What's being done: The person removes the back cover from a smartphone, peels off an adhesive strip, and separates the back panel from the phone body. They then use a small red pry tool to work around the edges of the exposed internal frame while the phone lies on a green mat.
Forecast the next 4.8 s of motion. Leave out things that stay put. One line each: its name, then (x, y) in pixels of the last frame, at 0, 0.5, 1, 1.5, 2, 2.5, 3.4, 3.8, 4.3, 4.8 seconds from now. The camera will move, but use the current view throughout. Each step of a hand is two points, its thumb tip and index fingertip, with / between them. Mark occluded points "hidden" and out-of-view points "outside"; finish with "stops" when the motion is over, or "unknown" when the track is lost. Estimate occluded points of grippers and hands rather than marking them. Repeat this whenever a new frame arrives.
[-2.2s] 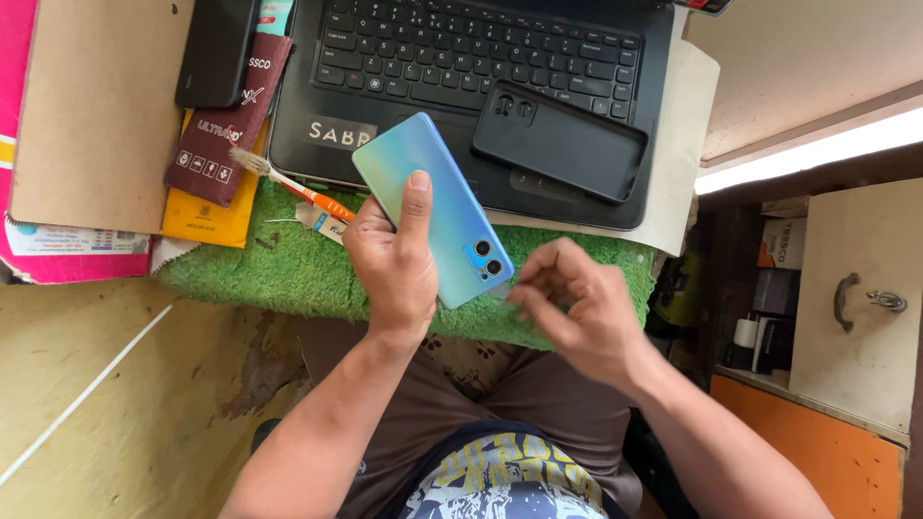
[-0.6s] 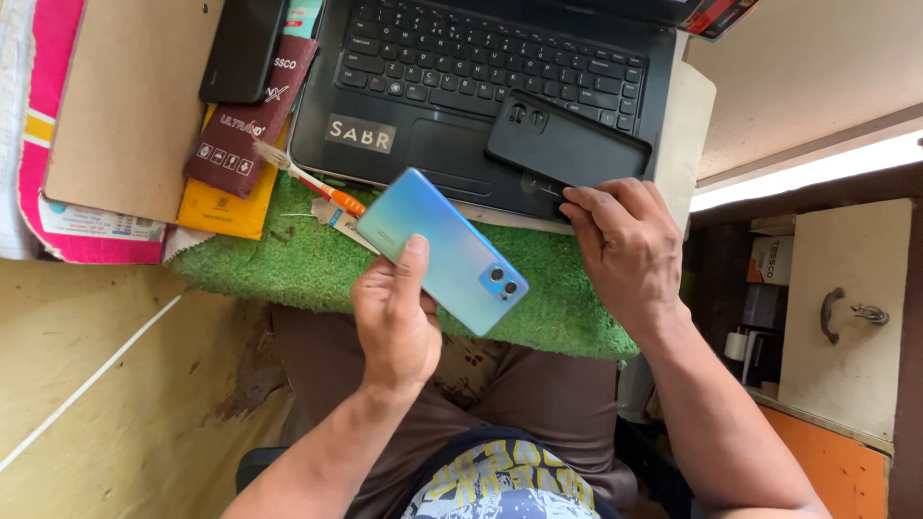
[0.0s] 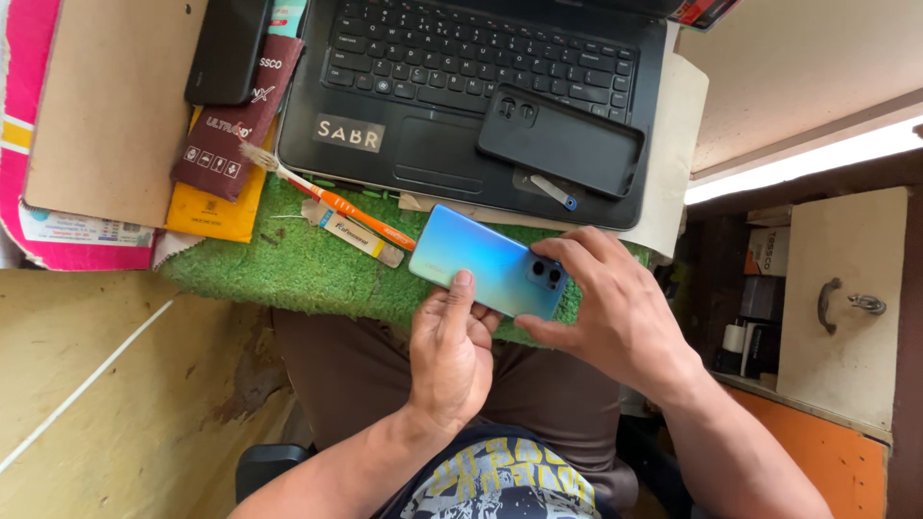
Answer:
blue phone back cover with black inner side: (487, 264) (499, 269) (526, 280) (516, 259) (513, 265) (519, 270) (512, 270) (515, 264) (537, 249) (534, 243)
smartphone body: (487, 264) (504, 274) (534, 294) (525, 271) (520, 273) (527, 277) (514, 271) (515, 266) (498, 294) (498, 294)
left hand: (459, 276)/(483, 274) (493, 307)/(511, 302) (505, 273)/(521, 239) (504, 271)/(499, 252) (491, 322)/(486, 317) (497, 323)/(502, 250) (484, 312)/(477, 212) (486, 309)/(467, 212) (462, 246)/(458, 221) (467, 262)/(468, 225)
right hand: (522, 325)/(540, 242) (541, 323)/(548, 245) (546, 314)/(546, 246) (543, 294)/(604, 201) (540, 312)/(547, 224) (533, 315)/(541, 224) (541, 316)/(559, 235) (543, 311)/(574, 232) (594, 271)/(581, 263) (593, 260)/(587, 241)

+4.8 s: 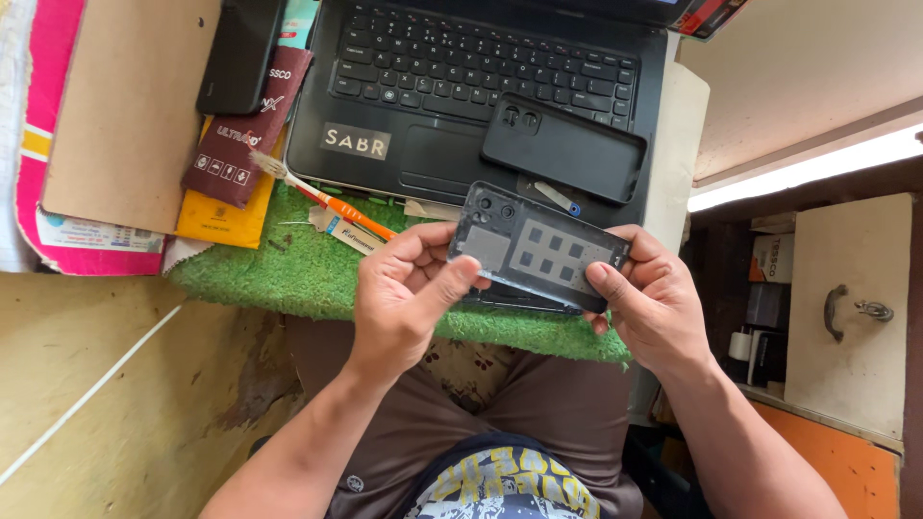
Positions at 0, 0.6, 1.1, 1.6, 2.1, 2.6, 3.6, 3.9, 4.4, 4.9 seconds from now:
blue phone back cover with black inner side: (538, 249) (540, 256) (538, 276) (528, 279) (545, 271) (532, 277) (545, 283) (546, 283) (545, 280) (564, 260)
left hand: (471, 268)/(472, 232) (455, 247)/(460, 262) (456, 241)/(458, 258) (455, 245)/(447, 268) (462, 264)/(463, 261) (437, 238)/(440, 275) (461, 241)/(461, 230) (462, 244)/(462, 234) (454, 243)/(453, 239) (443, 263)/(443, 270)
right hand: (597, 266)/(590, 248) (590, 279)/(588, 258) (581, 296)/(575, 277) (578, 293)/(578, 276) (594, 279)/(592, 264) (576, 296)/(574, 285) (587, 313)/(589, 289) (587, 308)/(589, 283) (586, 306)/(585, 283) (621, 275)/(612, 253)

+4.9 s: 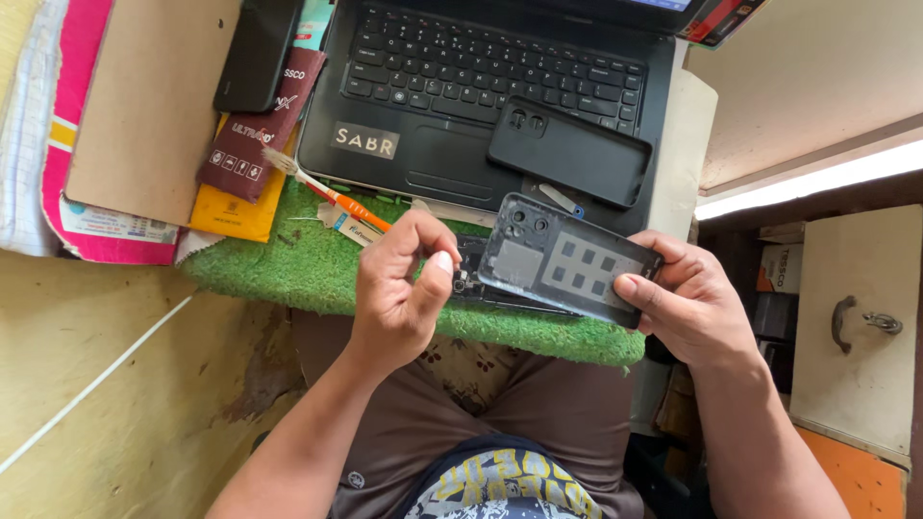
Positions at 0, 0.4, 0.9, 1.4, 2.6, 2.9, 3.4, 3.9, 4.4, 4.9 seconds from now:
blue phone back cover with black inner side: (568, 262) (559, 274) (546, 288) (541, 294) (539, 285) (539, 290) (512, 291) (527, 393) (521, 349) (505, 421)
left hand: (447, 261)/(447, 268) (462, 250)/(458, 252) (462, 267)/(458, 247) (459, 257)/(453, 244) (448, 246)/(463, 262) (462, 261)/(462, 265) (462, 271)/(468, 260) (526, 355)/(536, 327) (520, 358)/(525, 329) (523, 363)/(527, 352)
right hand: (624, 279)/(616, 257) (612, 291)/(607, 265) (589, 310)/(593, 286) (583, 318)/(586, 297) (586, 304)/(583, 280) (578, 310)/(572, 303) (548, 323)/(530, 312) (552, 330)/(556, 313) (540, 329)/(540, 314) (550, 329)/(553, 320)

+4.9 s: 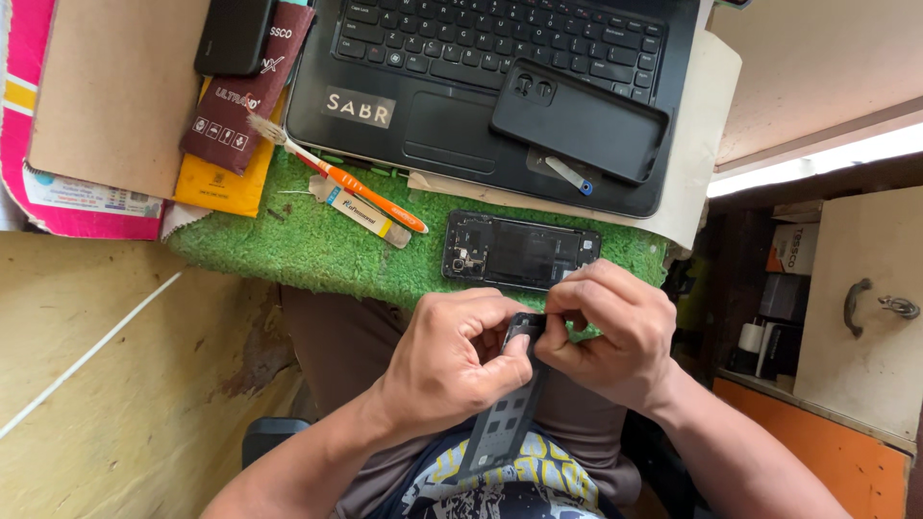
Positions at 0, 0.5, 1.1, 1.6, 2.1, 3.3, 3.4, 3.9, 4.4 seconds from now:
blue phone back cover with black inner side: (505, 404) (497, 378) (504, 386) (507, 389) (503, 386) (509, 376) (507, 375) stops
left hand: (524, 345)/(528, 334) (506, 319)/(522, 308) (518, 338)/(527, 323) (523, 340)/(519, 334) (515, 336)/(519, 327) (512, 327)/(512, 323) (511, 326)/(513, 319) (514, 334)/(512, 323) (508, 327)/(511, 327)
right hand: (553, 310)/(556, 301) (628, 292)/(625, 289) (551, 313)/(552, 298) (557, 302)/(559, 295) (552, 310)/(550, 294) (595, 283)/(597, 292) (588, 277)/(594, 291) (541, 311)/(542, 293) (574, 288)/(580, 284)

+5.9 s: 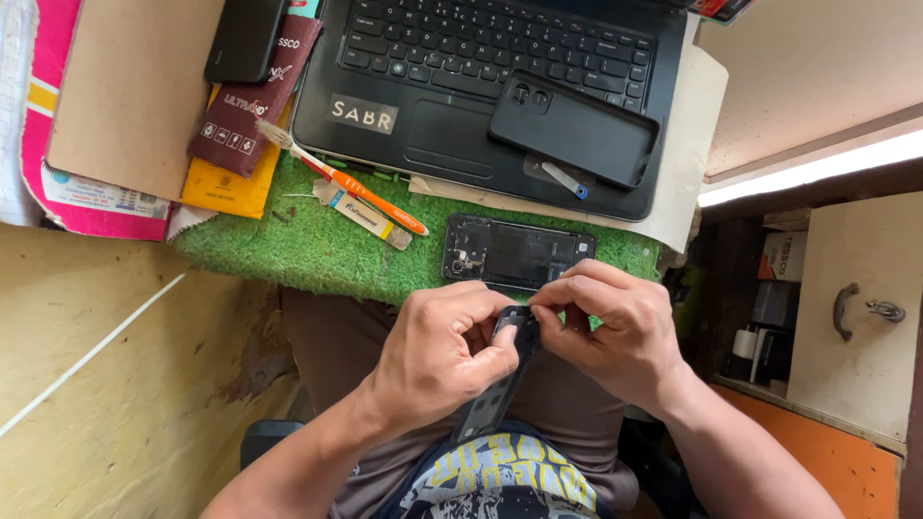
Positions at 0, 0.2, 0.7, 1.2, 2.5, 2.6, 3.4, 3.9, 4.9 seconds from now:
blue phone back cover with black inner side: (498, 382) (498, 383) (497, 376) (407, 328) (385, 120) stops
red and white precision screwdriver: hidden hidden hidden hidden hidden hidden (452, 227) (675, 244) (634, 288)
left hand: (511, 334)/(512, 326) (516, 335)/(515, 331) (502, 325)/(503, 326) (402, 280)/(403, 269) (342, 138)/(296, 108) (345, 137)/(299, 110) (347, 147)/(327, 141) (532, 300)/(522, 236) (531, 300)/(528, 236)
right hand: (540, 312)/(542, 300) (544, 311)/(546, 300) (585, 284)/(593, 283) (491, 409)/(506, 394) (409, 236)/(404, 231) (399, 230)/(399, 226) (499, 257)/(507, 251) (624, 272)/(663, 233) (597, 300)/(669, 257)

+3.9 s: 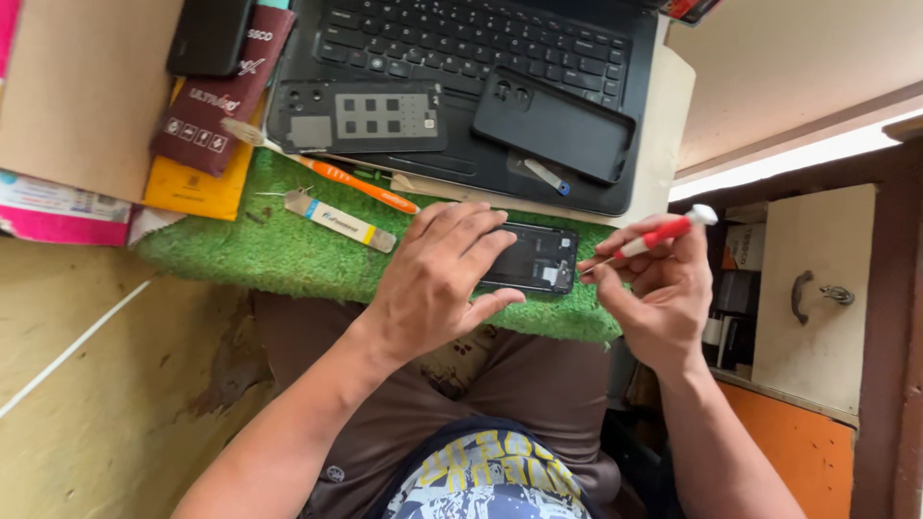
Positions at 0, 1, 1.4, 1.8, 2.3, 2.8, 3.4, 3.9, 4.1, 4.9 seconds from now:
red and white precision screwdriver: (652, 238) (614, 281) (613, 285) (590, 300) (596, 306) (587, 300) (584, 294) (581, 302) (591, 295) (604, 289)
left hand: (517, 297)/(505, 233) (514, 297)/(511, 233) (515, 297)/(511, 234) (517, 296)/(511, 236) (518, 296)/(512, 235) (517, 295)/(512, 235) (545, 308)/(542, 285) (556, 290)/(548, 286) (559, 285)/(549, 285) (552, 281)/(546, 284)
right hand: (604, 266)/(640, 227) (578, 295)/(648, 250) (575, 295)/(636, 262) (589, 312)/(599, 301) (583, 303)/(590, 286) (590, 305)/(592, 288) (592, 310)/(587, 286) (574, 316)/(582, 293) (578, 304)/(596, 280) (612, 295)/(627, 282)

